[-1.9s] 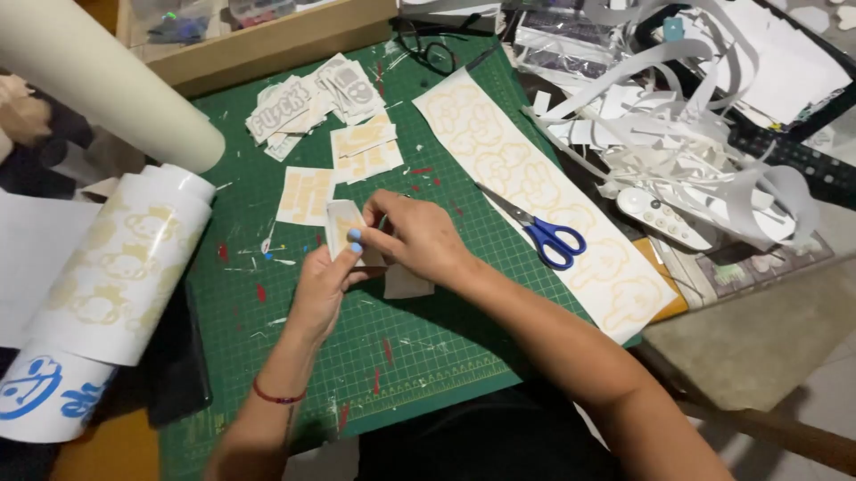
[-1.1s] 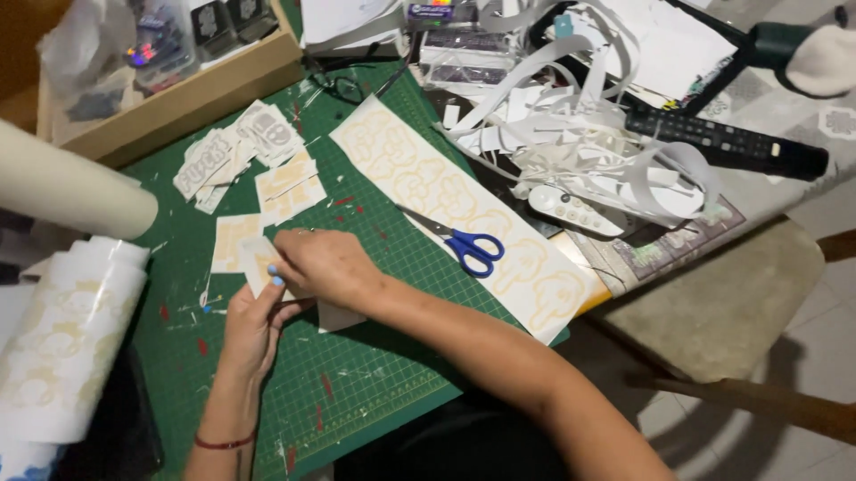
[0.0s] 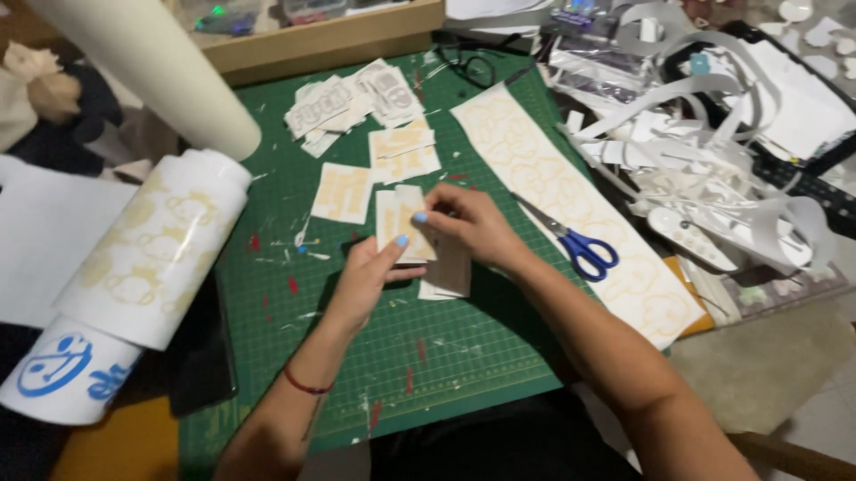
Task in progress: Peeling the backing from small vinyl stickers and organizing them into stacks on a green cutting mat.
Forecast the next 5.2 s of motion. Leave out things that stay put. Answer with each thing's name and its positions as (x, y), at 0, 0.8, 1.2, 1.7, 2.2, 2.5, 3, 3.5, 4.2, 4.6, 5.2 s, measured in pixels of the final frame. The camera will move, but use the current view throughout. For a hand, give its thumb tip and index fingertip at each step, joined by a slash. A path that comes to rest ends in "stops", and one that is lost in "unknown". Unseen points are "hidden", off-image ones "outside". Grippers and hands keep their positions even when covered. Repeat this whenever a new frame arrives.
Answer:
small bunch of yellow-print stickers: (404, 224) (422, 228) (411, 220) (403, 219) (410, 224) (412, 224) (407, 222) (408, 226) (418, 233) (416, 227) (426, 246)
left hand: (404, 235)/(416, 235) (419, 238)/(429, 242) (406, 233)/(419, 233) (400, 227)/(399, 204) (412, 231)/(421, 236) (412, 240)/(425, 232) (407, 234)/(411, 207) (413, 240)/(422, 216) (426, 248)/(438, 242) (422, 243)/(423, 257) (429, 250)/(428, 274)
right hand: (419, 220)/(423, 215) (427, 203)/(446, 230) (426, 201)/(426, 214) (425, 203)/(426, 221) (415, 211)/(408, 227) (411, 216)/(399, 182) (416, 215)/(405, 183) (407, 225)/(403, 182) (406, 218)/(394, 223) (402, 224)/(394, 231) (414, 214)/(408, 218)

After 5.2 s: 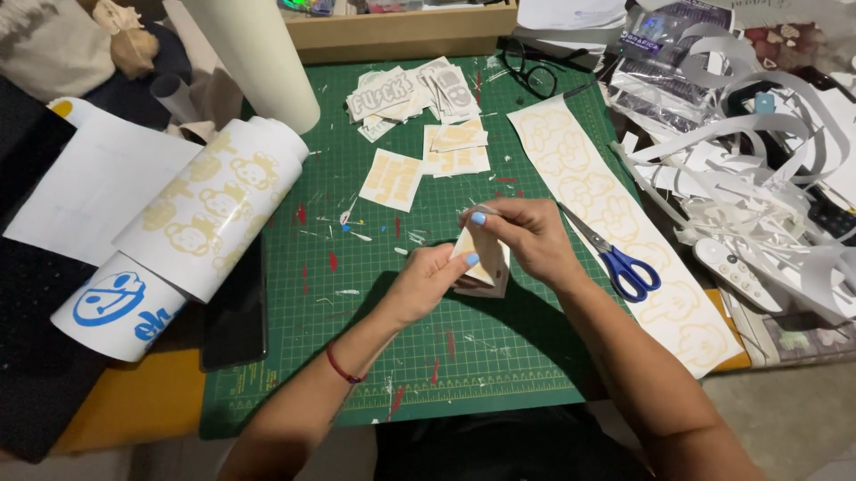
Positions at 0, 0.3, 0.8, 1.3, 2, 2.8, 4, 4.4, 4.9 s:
small bunch of yellow-print stickers: (476, 250) (478, 248) (478, 238) (480, 248) (463, 225) (461, 213) (459, 220) (460, 227) (476, 251)
left hand: (477, 254)/(474, 279) (468, 258)/(467, 280) (465, 254)/(466, 272) (478, 259)/(466, 282) (467, 238)/(473, 251) (452, 225)/(464, 243) (450, 239)/(456, 239) (467, 246)/(459, 272) (479, 254)/(476, 275)
right hand: (470, 217)/(463, 221) (484, 210)/(478, 232) (461, 235)/(470, 243) (473, 212)/(471, 225) (474, 219)/(478, 222) (486, 204)/(478, 199) (469, 216)/(452, 208) (470, 216)/(445, 219) (464, 219)/(466, 227)

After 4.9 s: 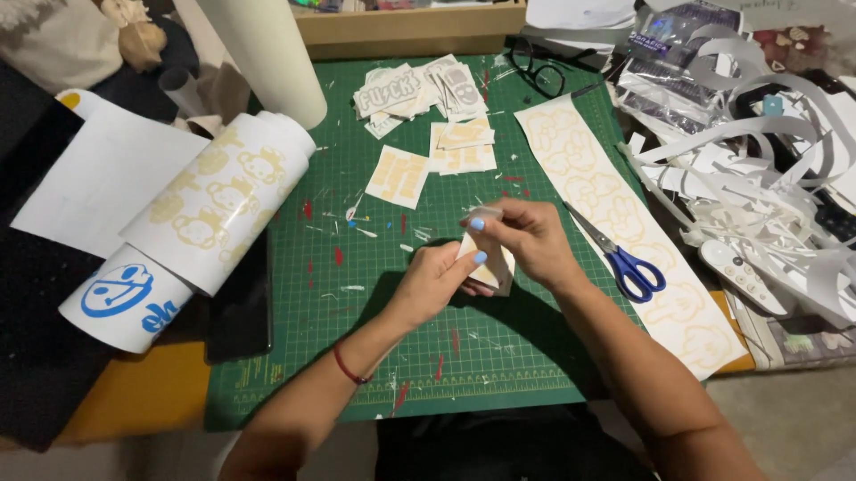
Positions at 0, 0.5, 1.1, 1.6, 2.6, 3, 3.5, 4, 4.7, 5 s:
small bunch of yellow-print stickers: (483, 250) (473, 232) (484, 248) (528, 211) (487, 261) stops
small yellow-print sticker: (464, 132) (464, 132) (464, 132) (464, 132) (464, 132) (448, 138) (441, 161) (434, 189) (449, 217) (461, 200)
small yellow-print sticker: hidden hidden hidden hidden hidden hidden (439, 165) (427, 175) (440, 217) (415, 199)
left hand: (486, 253)/(482, 275) (484, 253)/(482, 273) (481, 256)/(473, 278) (439, 219)/(460, 222) (406, 207)/(418, 191) (411, 213)/(425, 196) (410, 202)/(433, 200) (423, 206)/(430, 197) (437, 213)/(444, 218) (401, 197)/(405, 218)
right hand: (471, 218)/(473, 226) (471, 230)/(465, 212) (490, 208)/(487, 207) (541, 170)/(540, 174) (471, 147)/(468, 121) (467, 145)/(468, 130) (468, 143)/(474, 143) (476, 176)/(472, 143) (468, 205)/(466, 196) (486, 187)/(483, 184)

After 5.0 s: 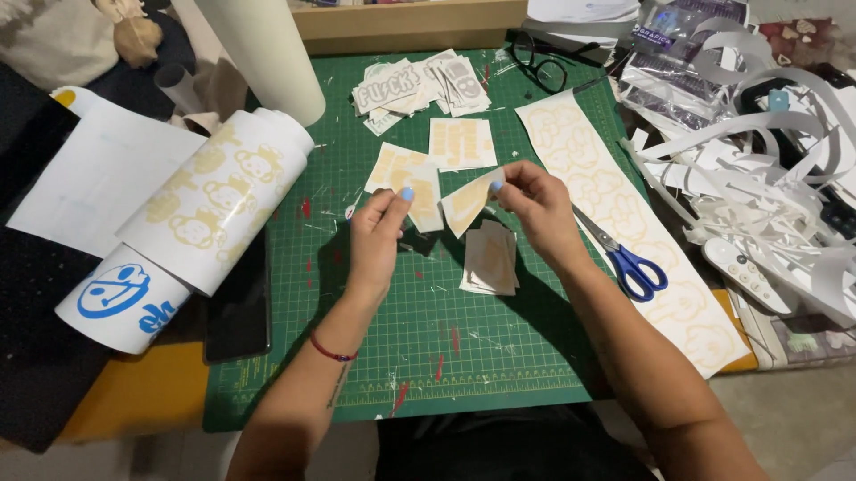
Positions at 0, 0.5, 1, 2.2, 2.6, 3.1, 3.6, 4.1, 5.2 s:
small yellow-print sticker: (469, 202) (472, 196) (461, 192) (462, 216) (467, 216) (481, 228) (478, 223) (488, 240) (481, 231)
small yellow-print sticker: (420, 198) (414, 189) (443, 193) (456, 216) (464, 216) (476, 229) (473, 223) (483, 240) (476, 229)
left hand: (405, 196)/(409, 218) (409, 196)/(397, 184) (438, 223)/(441, 186) (452, 229)/(461, 203) (472, 222)/(470, 256) (485, 241)/(462, 282) (467, 241)/(457, 274) (489, 245)/(460, 283) (480, 244)/(477, 284)
right hand: (493, 186)/(490, 183) (494, 185)/(492, 188) (487, 187)/(491, 192) (473, 199)/(473, 192) (459, 223)/(461, 231) (483, 200)/(478, 198) (452, 232)/(452, 242) (484, 201)/(475, 206) (511, 178)/(488, 174)

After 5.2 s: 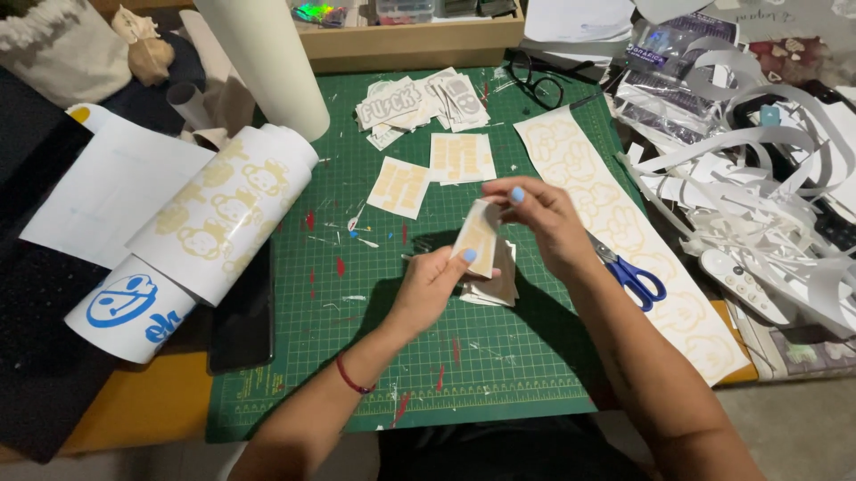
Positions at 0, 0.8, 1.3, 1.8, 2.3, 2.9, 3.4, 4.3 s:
left hand: (479, 253)/(476, 292) (475, 250)/(478, 287) (489, 263)/(461, 298) (480, 258)/(457, 293) (482, 259)/(460, 293) (482, 256)/(454, 293) (475, 253)/(480, 279) (466, 249)/(460, 284)
right hand: (508, 190)/(486, 186) (521, 183)/(491, 184) (485, 218)/(476, 221) (483, 223)/(484, 230) (466, 238)/(474, 248) (487, 216)/(493, 228) (465, 237)/(471, 247) (460, 240)/(464, 262)

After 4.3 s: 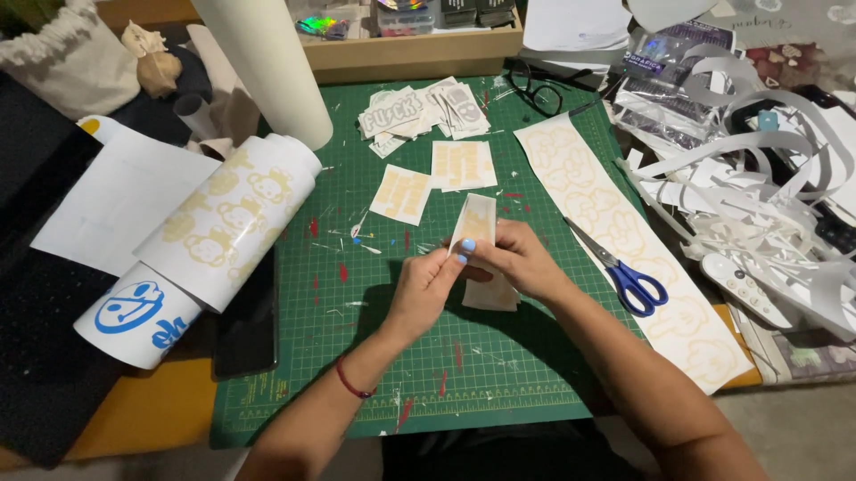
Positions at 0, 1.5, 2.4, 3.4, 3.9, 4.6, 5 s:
stack of yellow-print stickers: (491, 287) (491, 287) (492, 280) (496, 287) (497, 288) (455, 239) (458, 245)
small yellow-print sticker: (475, 230) (498, 231) hidden hidden hidden hidden hidden
small yellow-print sticker: (473, 230) (495, 232) hidden hidden hidden hidden hidden
left hand: (466, 256)/(461, 291) (474, 261)/(488, 275) (492, 305)/(485, 285) (496, 317)/(497, 292) (496, 317)/(496, 294) (453, 255)/(449, 226) (446, 258)/(448, 219)
right hand: (460, 247)/(464, 269) (512, 201)/(508, 196) (482, 253)/(482, 242) (476, 254)/(482, 248) (473, 254)/(479, 250) (472, 225)/(473, 211) (472, 255)/(470, 227)

